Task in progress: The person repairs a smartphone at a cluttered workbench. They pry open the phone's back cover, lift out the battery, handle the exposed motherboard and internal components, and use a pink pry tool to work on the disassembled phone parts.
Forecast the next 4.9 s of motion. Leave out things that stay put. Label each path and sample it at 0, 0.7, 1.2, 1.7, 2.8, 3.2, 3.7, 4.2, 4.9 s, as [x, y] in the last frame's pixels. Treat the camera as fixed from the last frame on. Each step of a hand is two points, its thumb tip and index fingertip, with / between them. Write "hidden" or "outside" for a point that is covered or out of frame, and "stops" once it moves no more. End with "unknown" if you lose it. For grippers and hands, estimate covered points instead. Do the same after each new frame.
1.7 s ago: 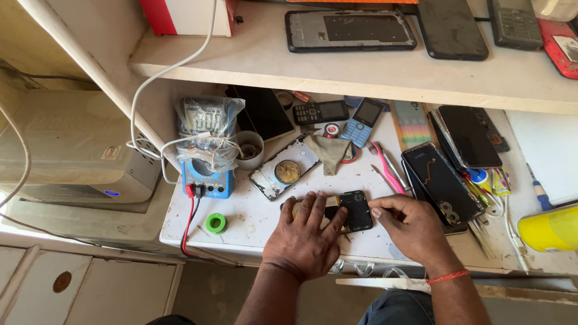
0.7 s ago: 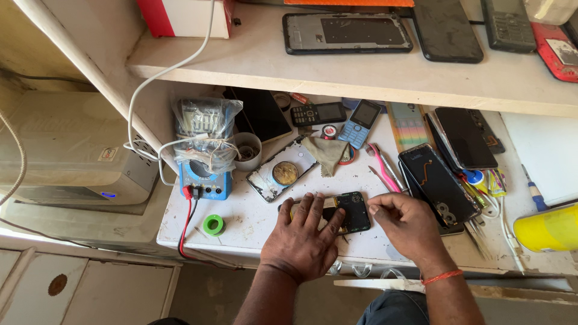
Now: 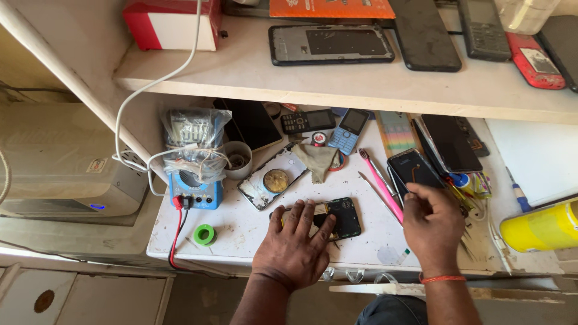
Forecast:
opened black smartphone with exposed battery: [323, 219] [324, 218] [325, 219] [324, 219] [323, 219] [322, 219] [324, 221] [324, 222] [316, 232]
silver precision screwdriver: hidden hidden [429, 207] [409, 200] [382, 196] [372, 200] [372, 200] [373, 204] [371, 207]
left hand: [326, 249]/[329, 214] [326, 249]/[331, 214] [325, 250]/[330, 213] [326, 250]/[331, 214] [326, 249]/[330, 213] [326, 250]/[330, 214] [325, 251]/[330, 216] [324, 252]/[328, 216] [174, 192]/[170, 178]
right hand: [410, 195]/[410, 187] [388, 189]/[394, 188] [433, 205]/[439, 201] [394, 205]/[420, 175] [369, 206]/[391, 173] [358, 208]/[377, 175] [357, 200]/[371, 183] [366, 204]/[370, 178] [364, 204]/[368, 179]

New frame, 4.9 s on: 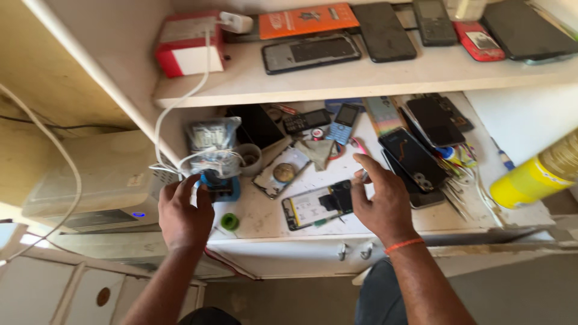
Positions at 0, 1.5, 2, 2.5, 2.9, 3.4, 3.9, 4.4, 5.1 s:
opened black smartphone with exposed battery: [319, 205] [319, 205] [331, 199] [327, 199] stops
left hand: [201, 187]/[197, 176] [215, 172]/[210, 185] [325, 218]/[323, 196] [339, 224]/[342, 196] [339, 225]/[339, 196] [346, 228]/[340, 197] stops
right hand: [355, 176]/[355, 154] [361, 177]/[364, 160] [358, 177]/[368, 154] [360, 173]/[363, 151] [362, 174]/[364, 152] [364, 172]/[367, 148] [357, 176]/[360, 153] stops

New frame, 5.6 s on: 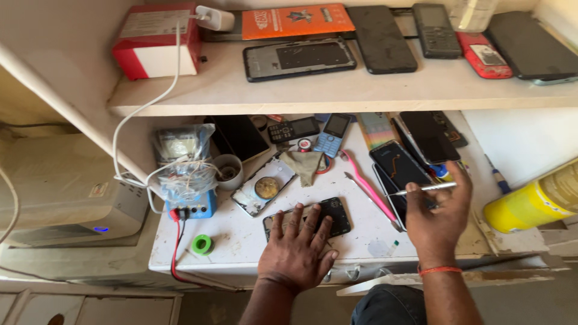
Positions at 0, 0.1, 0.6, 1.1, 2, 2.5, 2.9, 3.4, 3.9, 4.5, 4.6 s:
opened black smartphone with exposed battery: [311, 220] [311, 220] [311, 220] [311, 220] [313, 223] [318, 222] [326, 216] [327, 213] [328, 208] [341, 219] [339, 218]
silver precision screwdriver: [424, 189] [421, 189] [412, 189] [417, 186] [405, 190] [393, 214] [381, 216] stops
left hand: [334, 253]/[326, 217] [334, 253]/[326, 217] [334, 252]/[326, 217] [334, 253]/[326, 216] [308, 250]/[298, 208] [318, 238]/[304, 197] [328, 234]/[312, 206] [326, 150]/[322, 134] [325, 227]/[319, 207] [336, 239]/[335, 203] [337, 236]/[329, 190]
right hand: [412, 187]/[450, 163] [406, 188]/[441, 164] [398, 187]/[432, 163] [401, 184]/[435, 160] [390, 191]/[429, 161] [380, 205]/[389, 204] [373, 205]/[377, 195] stops

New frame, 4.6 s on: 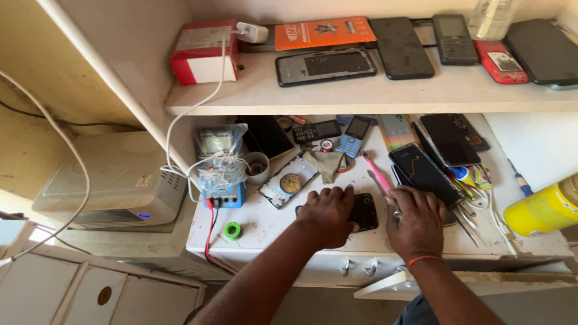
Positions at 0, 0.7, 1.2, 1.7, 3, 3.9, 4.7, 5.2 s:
opened black smartphone with exposed battery: [358, 213] [340, 220] [338, 216] [338, 217] [331, 218] stops
silver precision screwdriver: [396, 212] [414, 208] [402, 214] [386, 214] [355, 213] [360, 206] [364, 204] [367, 201]
left hand: [355, 229]/[349, 187] [338, 240]/[320, 202] stops
right hand: [389, 201]/[392, 193] [400, 199]/[408, 185] [397, 217]/[395, 205] [386, 215]/[384, 207] [350, 214]/[355, 209] [347, 210]/[358, 207] [350, 212]/[355, 207] [353, 208]/[356, 205]

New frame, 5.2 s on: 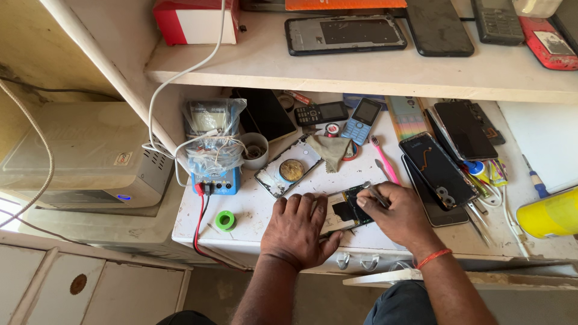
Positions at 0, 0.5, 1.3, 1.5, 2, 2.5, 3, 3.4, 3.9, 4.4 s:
silver precision screwdriver: [375, 194] [371, 195] [389, 185] [386, 184] [380, 187] [375, 189] [371, 191] stops
right hand: [359, 201]/[362, 197] [356, 205]/[360, 198] [384, 185]/[406, 157] [376, 187]/[392, 160] [372, 189]/[386, 166] [359, 194]/[375, 171] [362, 199]/[365, 181] [359, 197]/[364, 173] [358, 202]/[362, 169] [361, 198]/[362, 167]

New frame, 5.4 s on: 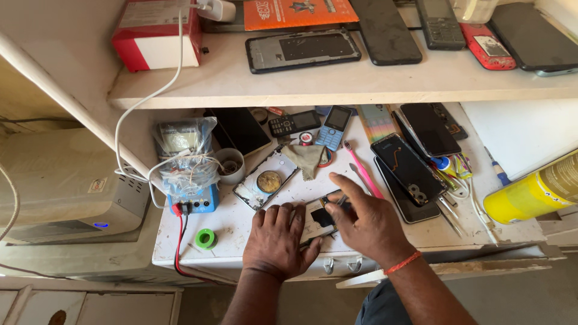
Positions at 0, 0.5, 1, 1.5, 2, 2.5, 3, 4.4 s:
opened black smartphone with exposed battery: [319, 218] [319, 218] [320, 217] [321, 215] [322, 216] [323, 217] [332, 206] [329, 207]
silver precision screwdriver: [339, 200] [339, 198] [341, 197] [429, 184] [408, 194] [407, 185] stops
left hand: [320, 241]/[300, 202] [320, 239]/[300, 204] [319, 239]/[300, 202] [318, 240]/[299, 203] [318, 240]/[300, 203] [323, 244]/[301, 202] [338, 227]/[321, 187] [327, 238]/[315, 195]
right hand: [328, 209]/[333, 175] [329, 205]/[334, 177] [326, 204]/[337, 174] [414, 177]/[440, 175] [405, 197]/[412, 198] [413, 195]/[417, 189] stops

